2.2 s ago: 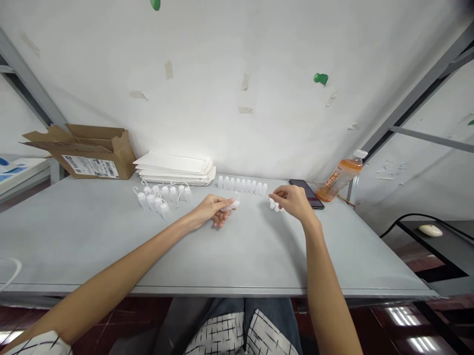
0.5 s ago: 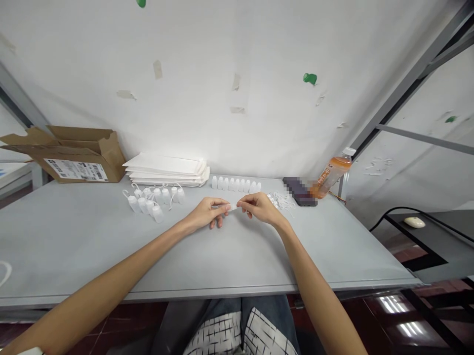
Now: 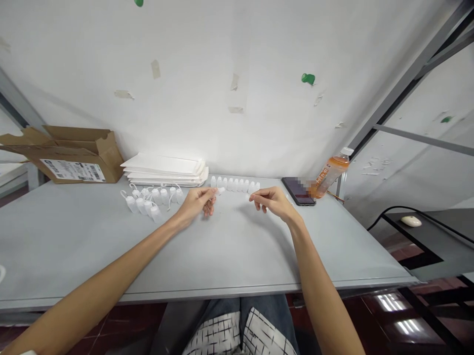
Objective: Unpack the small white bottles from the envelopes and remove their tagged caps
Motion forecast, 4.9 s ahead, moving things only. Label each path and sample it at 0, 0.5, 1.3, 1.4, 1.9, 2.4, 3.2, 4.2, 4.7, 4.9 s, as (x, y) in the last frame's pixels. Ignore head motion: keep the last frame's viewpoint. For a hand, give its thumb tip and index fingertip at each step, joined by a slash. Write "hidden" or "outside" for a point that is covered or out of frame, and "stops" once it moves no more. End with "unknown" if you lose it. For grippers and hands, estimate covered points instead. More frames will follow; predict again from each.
small white bottle: (216, 193) (223, 200) (226, 204) (227, 204) (220, 196) (223, 190) (191, 219) (211, 187) hidden hidden
white string tag: (248, 195) (281, 183) (283, 194) (284, 192) hidden hidden hidden hidden hidden hidden
left hand: (223, 190)/(216, 202) (231, 200)/(228, 202) (232, 204)/(230, 206) (232, 204)/(230, 206) (224, 194)/(222, 207) (214, 189)/(217, 192) (193, 174)/(197, 178) (161, 157)/(169, 161) (157, 156)/(164, 158) (163, 158)/(171, 161)
right hand: (252, 196)/(250, 202) (284, 184)/(281, 184) (287, 191)/(282, 191) (287, 188)/(282, 189) (224, 196)/(222, 199) (225, 190)/(224, 191) (194, 223)/(202, 220) (213, 192)/(214, 193) (179, 192)/(185, 186) (179, 188)/(180, 192)

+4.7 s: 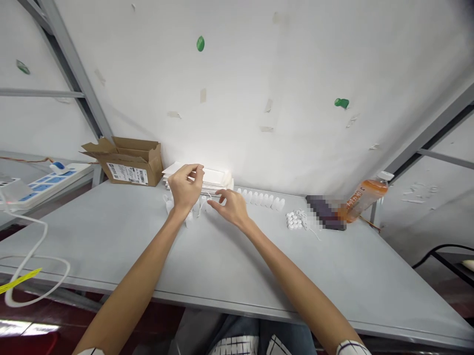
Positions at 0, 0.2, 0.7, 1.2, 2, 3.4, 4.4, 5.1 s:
small white bottle: hidden (210, 206) (248, 226) (248, 216) stops
small white cap: hidden (210, 200) (250, 216) (252, 212) hidden (258, 220) stops
white string tag: hidden hidden (254, 208) (257, 210) (265, 215) (255, 223) stops
left hand: (200, 168)/(204, 170) (205, 170)/(210, 173) (248, 204)/(243, 205) (251, 216)/(248, 214) (249, 220)/(249, 220) (257, 218)/(251, 224) (258, 221)/(252, 217) (258, 218)/(255, 220)
right hand: (210, 201)/(214, 196) (210, 197)/(210, 200) (256, 210)/(256, 216) (254, 212)/(256, 217) (252, 213)/(255, 225) (258, 221)/(252, 219) (258, 222)/(253, 219) (258, 216)/(255, 219)

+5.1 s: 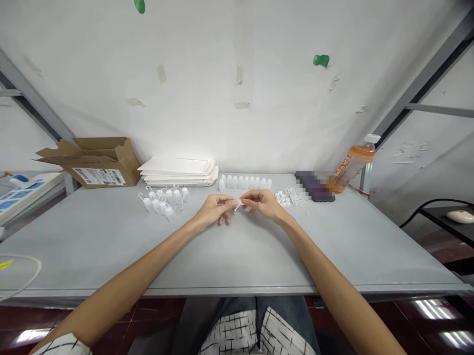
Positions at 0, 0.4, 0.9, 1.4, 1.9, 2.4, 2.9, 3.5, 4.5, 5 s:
small white bottle: (231, 204) (233, 203) (233, 200) (235, 201) (236, 201) stops
small white cap: (240, 202) (243, 198) (243, 197) (245, 197) (274, 190) (271, 199) (273, 200) hidden hidden hidden
white string tag: (237, 207) (239, 202) (239, 201) (240, 199) (241, 196) (244, 196) (246, 196) (248, 197) (248, 201) (249, 201)
left hand: (241, 202)/(240, 205) (241, 200)/(238, 205) (236, 194)/(237, 207) (238, 195)/(237, 209) (238, 196)/(238, 208) (241, 200)/(234, 214) (243, 201)/(234, 215) (243, 201)/(237, 210) (242, 201)/(240, 205) (242, 200)/(238, 206)
right hand: (240, 201)/(239, 203) (240, 198)/(240, 205) (241, 200)/(238, 197) (242, 200)/(241, 198) (276, 189)/(276, 190) (274, 199)/(271, 201) (276, 199)/(274, 202) (251, 192)/(253, 202) (248, 198)/(251, 204) (251, 198)/(254, 205)

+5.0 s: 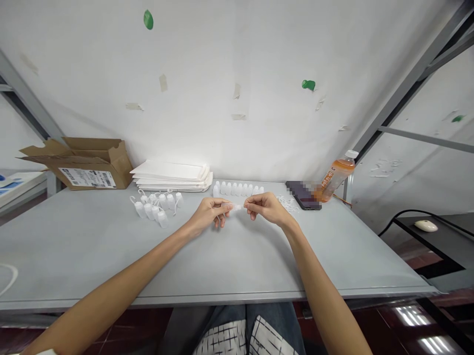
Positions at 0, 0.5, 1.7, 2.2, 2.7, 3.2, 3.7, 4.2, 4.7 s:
white string tag: (242, 207) (238, 204) (245, 197) (289, 194) (283, 202) (284, 197) hidden hidden hidden
left hand: (236, 206)/(231, 212) (232, 202)/(228, 216) (233, 201)/(227, 214) (236, 206)/(224, 220) (238, 208)/(225, 222) (237, 207)/(226, 222) (232, 200)/(226, 219) (226, 202)/(221, 216) (213, 195)/(213, 202)
right hand: (244, 205)/(247, 211) (239, 206)/(235, 206) (248, 196)/(247, 196) (291, 194)/(289, 193) (285, 201)/(281, 199) (288, 195)/(283, 195) (239, 208)/(235, 206) (235, 205)/(235, 204) (231, 205)/(229, 200)

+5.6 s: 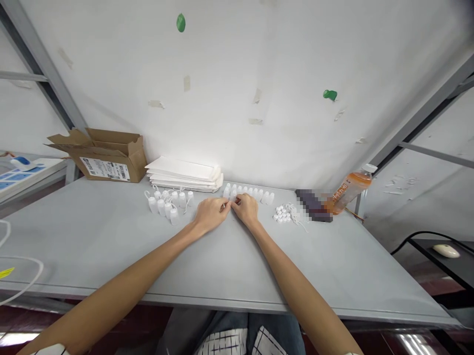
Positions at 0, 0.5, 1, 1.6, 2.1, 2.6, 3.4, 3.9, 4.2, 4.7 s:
small white bottle: (174, 216) (174, 216) (174, 216) (174, 216) (174, 216) (173, 217) (243, 206) (236, 209) (234, 211) (231, 212)
small white cap: (173, 211) (173, 211) (173, 211) (173, 211) (173, 211) (173, 209) (248, 204) (242, 207) hidden hidden
left hand: (229, 202)/(223, 214) (229, 205)/(223, 216) (231, 206)/(224, 217) (229, 202)/(219, 213) (182, 156)/(185, 167) unknown
right hand: (231, 201)/(234, 206) (234, 202)/(234, 201) (234, 200)/(233, 203) (237, 201)/(234, 203) (213, 204)/(213, 205) (169, 208)/(170, 207) (249, 200)/(249, 205) (245, 204)/(244, 210) (238, 206)/(238, 213) (237, 207)/(239, 215)

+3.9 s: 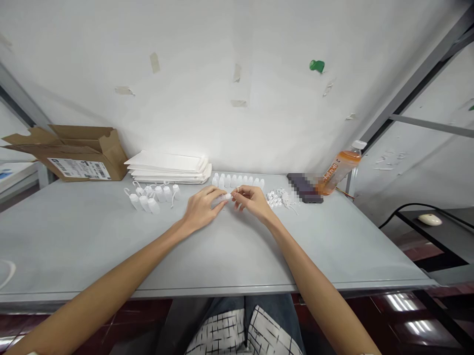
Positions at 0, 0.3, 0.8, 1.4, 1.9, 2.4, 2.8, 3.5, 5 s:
small white cap: (230, 196) hidden hidden hidden hidden (232, 201) (233, 196) (233, 197) (263, 199)
left hand: (226, 199)/(227, 196) (226, 200)/(228, 197) (226, 203)/(228, 202) (231, 204)/(232, 204) (230, 204)/(227, 201) (231, 200)/(230, 207) (228, 194)/(227, 204) stops
right hand: (231, 192)/(232, 199) (224, 195)/(226, 202) (223, 196)/(227, 204) (228, 198)/(230, 204) (228, 197)/(233, 202) (232, 196)/(230, 202) (233, 198)/(230, 196) (230, 196)/(230, 198) (267, 201)/(262, 201)

